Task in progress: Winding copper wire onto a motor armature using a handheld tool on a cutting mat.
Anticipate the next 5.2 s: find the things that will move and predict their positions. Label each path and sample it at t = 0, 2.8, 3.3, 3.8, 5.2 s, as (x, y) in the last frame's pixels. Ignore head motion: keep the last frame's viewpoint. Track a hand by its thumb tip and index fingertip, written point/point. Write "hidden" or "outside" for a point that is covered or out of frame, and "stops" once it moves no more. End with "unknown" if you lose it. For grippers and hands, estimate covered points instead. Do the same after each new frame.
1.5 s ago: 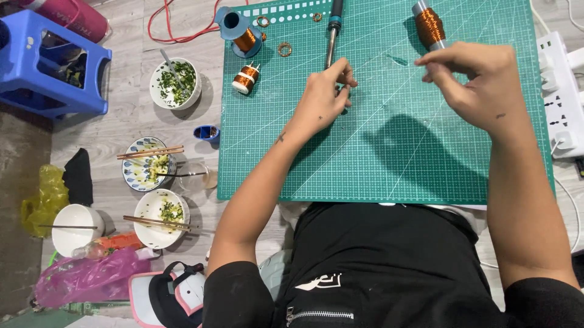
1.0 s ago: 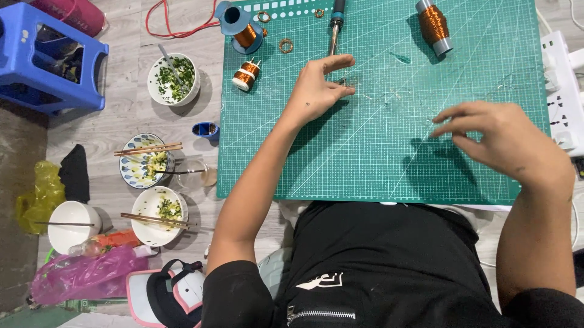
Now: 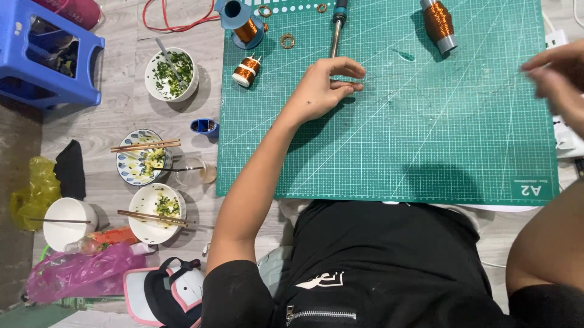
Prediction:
motor armature with copper windings: hidden (343, 102) (343, 102) (335, 110) (374, 137)
thin copper wire strand: hidden (399, 78) (386, 77) (376, 77) (380, 123)
left hand: (350, 90)/(364, 73) (356, 91)/(362, 87) (346, 111)/(349, 80) (330, 121)/(323, 103) (356, 150)/(355, 130)

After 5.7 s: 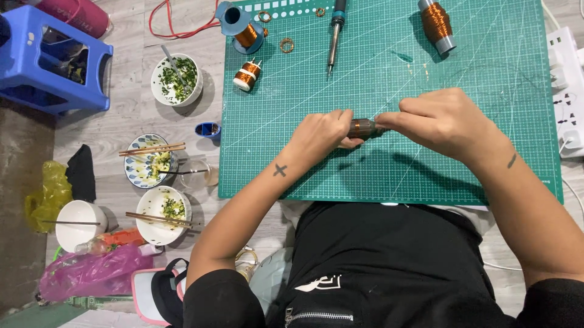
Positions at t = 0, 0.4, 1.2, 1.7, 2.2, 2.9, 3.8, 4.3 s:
motor armature with copper windings: (360, 128) (359, 134) (370, 159) (381, 159) (362, 106) (376, 124) (397, 129) (388, 122)
thin copper wire strand: (377, 119) (371, 122) (374, 122) (361, 135) (353, 129) (369, 110) (398, 110) (397, 105)
left hand: (358, 139)/(339, 121) (345, 139)/(349, 119) (355, 153)/(361, 160) (365, 153)/(370, 162) (350, 108)/(353, 97) (356, 117)/(364, 110) (374, 134)/(393, 107) (371, 123)/(389, 104)
right hand: (387, 121)/(383, 116) (389, 117)/(380, 114) (387, 117)/(383, 114) (381, 129)/(367, 135) (370, 141)/(361, 138) (386, 108)/(379, 102) (421, 112)/(404, 110) (427, 115)/(401, 113)

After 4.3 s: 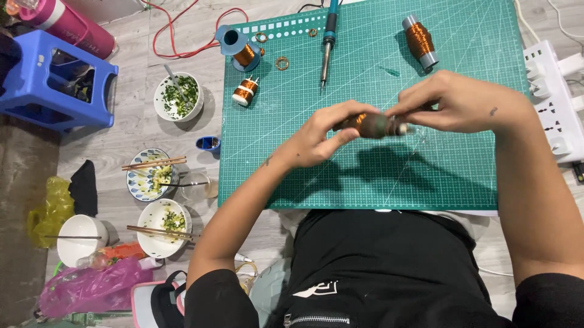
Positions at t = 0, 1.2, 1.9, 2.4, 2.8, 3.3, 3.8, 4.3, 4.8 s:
motor armature with copper windings: (367, 125) (340, 81) (337, 83) (339, 84) (346, 88) (347, 88) (340, 84) (317, 74) (334, 85)
thin copper wire strand: (385, 114) (385, 95) (385, 89) (389, 83) (385, 88) (389, 86) (391, 81) (381, 57) (387, 73)
left hand: (360, 131)/(377, 113) (362, 87)/(364, 86) (358, 87)/(357, 91) (358, 91)/(355, 96) (362, 97)/(359, 101) (364, 95)/(365, 94) (359, 88)/(360, 89) (330, 72)/(336, 73) (359, 92)/(353, 94)
right hand: (413, 123)/(389, 121) (394, 104)/(383, 74) (409, 84)/(402, 77) (397, 84)/(400, 79) (397, 79)/(398, 74) (399, 72)/(406, 67) (402, 73)/(419, 57) (429, 56)/(423, 31) (433, 78)/(408, 59)

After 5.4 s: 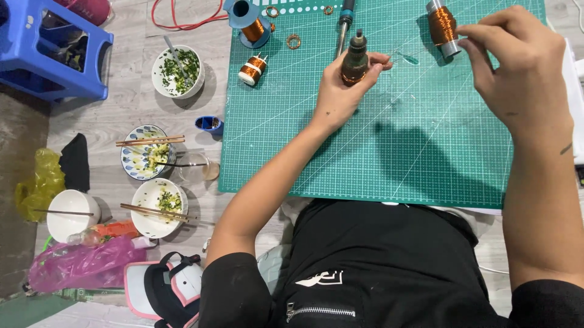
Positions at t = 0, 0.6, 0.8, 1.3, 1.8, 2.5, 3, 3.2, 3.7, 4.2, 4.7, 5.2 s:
motor armature with copper windings: (354, 66) (343, 59) (346, 60) (349, 64) (368, 68) (371, 71) (355, 69) (358, 70) (383, 97) (388, 94) (399, 110) (380, 88)
thin copper wire strand: (422, 48) (387, 91) (382, 98) (393, 89) (414, 79) (423, 72) (407, 70) (404, 68) (422, 93) (421, 78) (438, 81) (425, 85)
left hand: (381, 71)/(382, 60) (371, 57)/(369, 55) (374, 57)/(367, 59) (379, 65)/(370, 65) (397, 78)/(388, 74) (400, 83)/(390, 78) (389, 72)/(377, 67) (391, 74)/(381, 76) (409, 106)/(405, 91) (413, 106)/(411, 97) (422, 122)/(419, 110) (410, 101)/(408, 95)
right hand: (467, 42)/(465, 29) (407, 112)/(397, 102) (399, 117)/(387, 105) (410, 95)/(416, 77) (431, 76)/(445, 32) (434, 77)/(455, 29) (473, 73)/(456, 90) (504, 64)/(528, 30) (442, 112)/(444, 82) (446, 63)/(441, 62) (447, 21)/(443, 41) (466, 63)/(465, 17)

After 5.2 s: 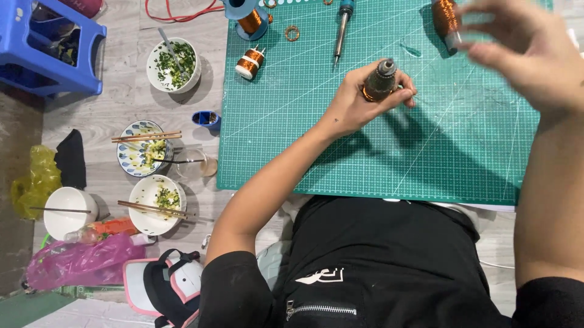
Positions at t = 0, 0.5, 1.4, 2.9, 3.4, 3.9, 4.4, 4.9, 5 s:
motor armature with copper windings: (379, 83) (376, 83) (359, 68) (344, 53) (362, 66) (361, 69) (367, 77) stops
thin copper wire strand: (425, 80) (417, 89) (422, 66) (406, 78) (417, 70) (419, 65) (415, 83) stops
left hand: (410, 97)/(408, 91) (410, 95)/(404, 87) (395, 78)/(381, 77) (377, 61)/(363, 57) (394, 80)/(388, 73) (397, 80)/(383, 77) (401, 89)/(400, 82) stops
right hand: (467, 57)/(467, 8) (428, 101)/(425, 87) (448, 58)/(449, 57) (441, 90)/(437, 104) (442, 54)/(445, 52) (438, 53)/(444, 38) (421, 88)/(424, 62) (435, 75)/(431, 78) (438, 71)/(429, 76)

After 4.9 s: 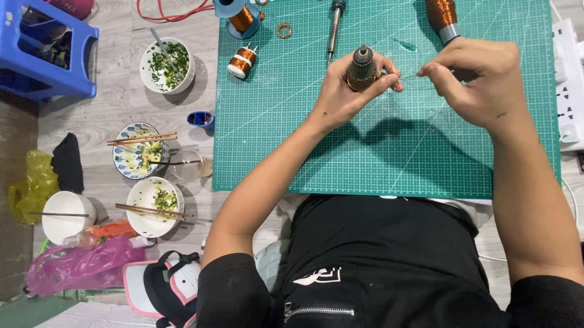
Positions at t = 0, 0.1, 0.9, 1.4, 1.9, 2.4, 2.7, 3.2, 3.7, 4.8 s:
motor armature with copper windings: (361, 72) (363, 73) (369, 74) (368, 72) (377, 85) (376, 84) (349, 60) (338, 54) (288, 41) (242, 84)
thin copper wire strand: (410, 77) (409, 74) (418, 65) (412, 71) (410, 87) (407, 87) (404, 58) (400, 53) (357, 25) (317, 83)
left hand: (395, 83)/(393, 73) (397, 84)/(394, 74) (402, 90)/(395, 83) (400, 87)/(392, 80) (404, 98)/(402, 86) (400, 99)/(397, 87) (385, 71)/(374, 68) (380, 61)/(365, 55) (336, 43)/(318, 37) (287, 81)/(264, 78)
right hand: (430, 68)/(426, 71) (433, 64)/(424, 70) (433, 65)/(434, 80) (446, 74)/(437, 69) (419, 90)/(405, 73) (419, 91)/(416, 87) (471, 79)/(479, 71) (559, 24)/(549, 94) (565, 80)/(569, 18) (553, 99)/(544, 88)

